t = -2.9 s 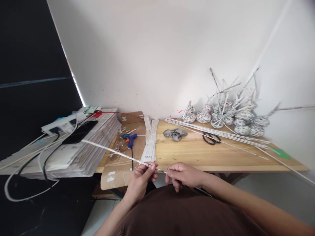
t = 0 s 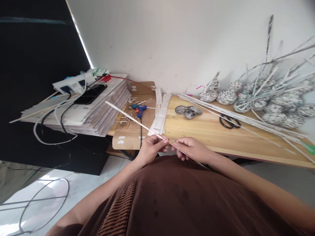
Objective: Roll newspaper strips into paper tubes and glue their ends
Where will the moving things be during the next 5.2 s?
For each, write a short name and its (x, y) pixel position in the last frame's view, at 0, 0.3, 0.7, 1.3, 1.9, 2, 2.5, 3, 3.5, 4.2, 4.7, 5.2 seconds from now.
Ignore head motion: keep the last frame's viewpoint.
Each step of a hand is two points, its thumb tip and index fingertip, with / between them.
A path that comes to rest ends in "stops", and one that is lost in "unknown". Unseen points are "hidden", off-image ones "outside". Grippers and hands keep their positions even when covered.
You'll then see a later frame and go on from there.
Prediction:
rolled white paper tube: (157, 135) (157, 137) (159, 139) (160, 139) (164, 142) (163, 142) (165, 143) (164, 143) (168, 144) stops

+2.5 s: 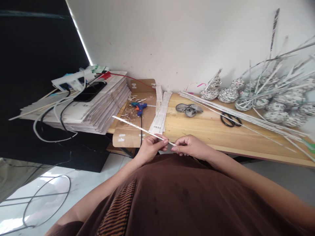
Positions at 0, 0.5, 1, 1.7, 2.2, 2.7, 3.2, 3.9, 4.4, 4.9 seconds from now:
rolled white paper tube: (165, 141) (165, 141) (169, 142) (167, 141) (168, 141) (168, 142) (170, 144) (172, 145) stops

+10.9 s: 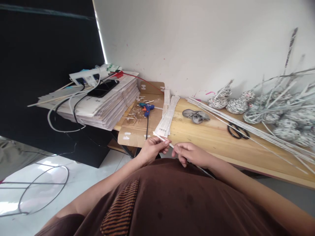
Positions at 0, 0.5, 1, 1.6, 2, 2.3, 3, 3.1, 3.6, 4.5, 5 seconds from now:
rolled white paper tube: (185, 156) (188, 157) (188, 157) (184, 153) (186, 156) (185, 154) (184, 155) (185, 155) (183, 152) (183, 152) (180, 149)
left hand: (170, 142)/(170, 143) (169, 139)/(170, 140) (169, 140)/(169, 140) (169, 139)/(169, 141) (169, 139)/(168, 138) (168, 139)/(167, 139) (166, 137)/(166, 137) (165, 136)/(167, 135) (164, 133)/(164, 134) (171, 141)/(170, 138) (173, 143)/(173, 142)
right hand: (174, 148)/(177, 157) (175, 147)/(177, 159) (174, 145)/(176, 156) (171, 147)/(173, 151) (173, 144)/(175, 155) (171, 144)/(172, 153) (174, 145)/(174, 157) (173, 146)/(174, 155) (175, 146)/(175, 154) (174, 145)/(175, 153) (174, 147)/(178, 155)

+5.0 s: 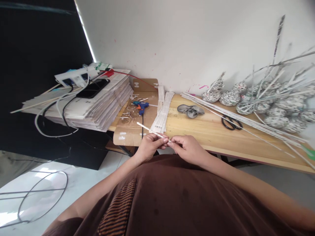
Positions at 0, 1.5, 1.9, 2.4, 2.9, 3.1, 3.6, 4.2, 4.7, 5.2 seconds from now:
rolled white paper tube: (175, 144) (172, 144) (174, 146) (173, 145) (177, 147) (177, 145) (178, 146) (181, 150) (178, 146) (179, 147)
left hand: (168, 140)/(168, 138) (169, 140)/(168, 140) (168, 141)/(168, 140) (166, 139)/(166, 139) (165, 136)/(164, 137) (164, 136)/(164, 136) (162, 134)/(162, 134) stops
right hand: (169, 143)/(174, 151) (171, 145)/(175, 152) (170, 145)/(173, 154) (171, 144)/(174, 152) (170, 142)/(173, 151) (170, 140)/(173, 150) (169, 140)/(171, 148) (168, 140)/(171, 151) (167, 142)/(170, 146) (167, 140)/(169, 148)

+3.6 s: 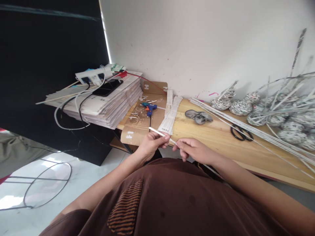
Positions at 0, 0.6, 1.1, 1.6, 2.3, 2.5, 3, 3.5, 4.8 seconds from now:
rolled white paper tube: (186, 151) (189, 155) (186, 151) (186, 152) (190, 155) (190, 156) (190, 156) (189, 154) (192, 159)
right hand: (177, 143)/(177, 152) (175, 144)/(177, 155) (175, 146)/(176, 150) (175, 144)/(176, 152) (175, 141)/(175, 151) (174, 140)/(177, 151) (172, 141)/(174, 151) (169, 143)/(171, 145) (172, 140)/(174, 152)

